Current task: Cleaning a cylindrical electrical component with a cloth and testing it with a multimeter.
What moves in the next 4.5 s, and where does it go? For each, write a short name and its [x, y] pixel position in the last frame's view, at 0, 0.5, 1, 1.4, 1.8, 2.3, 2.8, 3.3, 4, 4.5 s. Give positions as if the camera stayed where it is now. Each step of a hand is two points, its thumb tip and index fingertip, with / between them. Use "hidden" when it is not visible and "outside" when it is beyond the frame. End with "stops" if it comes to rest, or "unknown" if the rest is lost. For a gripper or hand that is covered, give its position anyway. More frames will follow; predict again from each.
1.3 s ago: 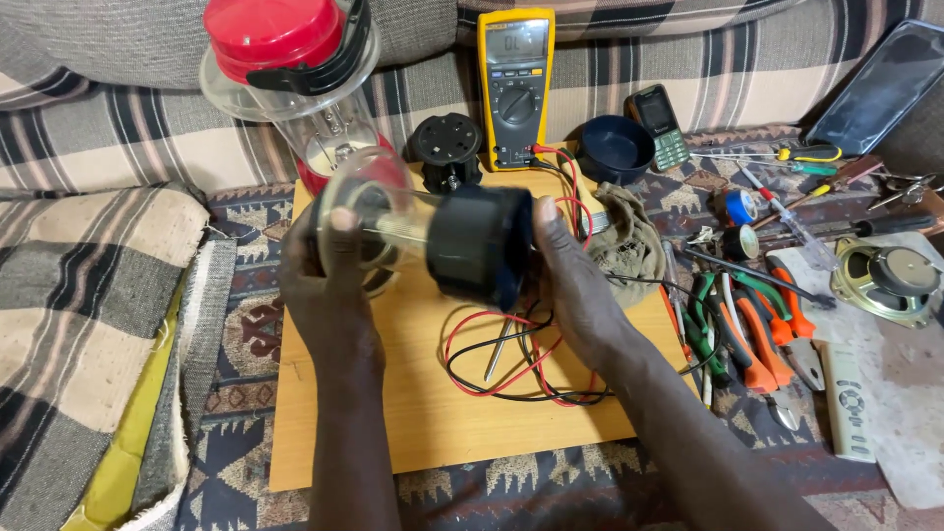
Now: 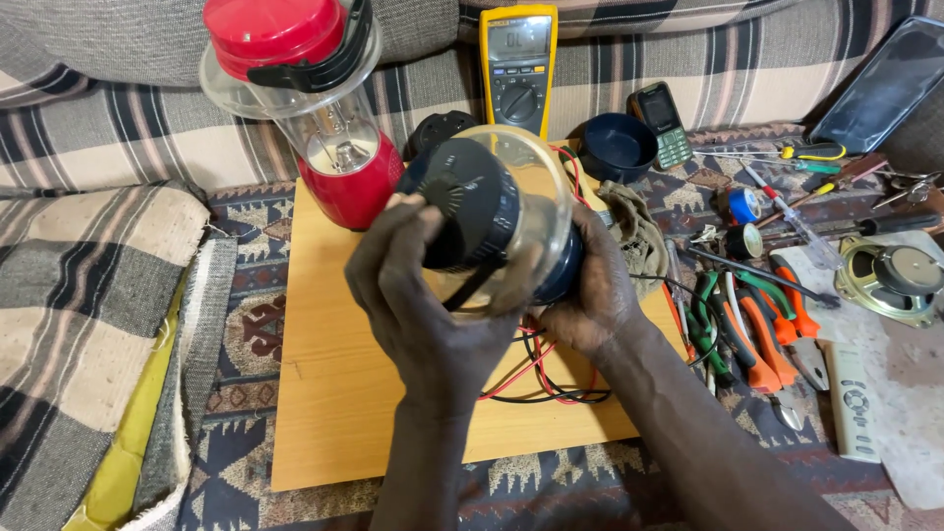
black and clear GE lantern: [499, 221] [435, 230] [416, 244] [417, 239] [427, 234] [379, 260] [347, 250] [335, 245] [375, 241] [383, 235]
left hand: [532, 238]/[425, 215] [397, 231]/[327, 197] [350, 227]/[345, 234] [355, 239]/[359, 258] [406, 242]/[440, 227] [355, 228]/[398, 228] [367, 222]/[345, 189] [365, 207]/[313, 203] [317, 194]/[345, 173] [377, 216]/[379, 203]
right hand: [559, 207]/[519, 208] [528, 209]/[494, 205] [444, 295]/[504, 174] [443, 297]/[500, 177] [455, 283]/[510, 177] [419, 332]/[451, 226] [431, 323]/[457, 215] [432, 324]/[452, 246] [449, 297]/[455, 299] [461, 274]/[469, 295]

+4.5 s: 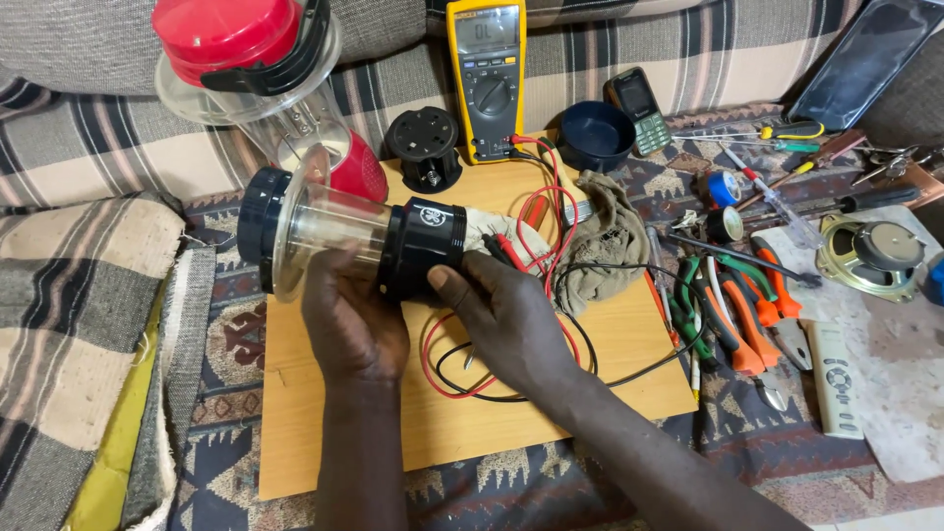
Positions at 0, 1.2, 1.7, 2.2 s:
black and clear GE lantern: [354, 239] [305, 257] [319, 259] [319, 257]
left hand: [345, 220]/[347, 206] [287, 231]/[317, 216] [297, 217]/[323, 209] [307, 218]/[331, 212]
right hand: [437, 274]/[447, 295] [411, 306]/[410, 284] [410, 331]/[401, 324] [424, 308]/[414, 291]

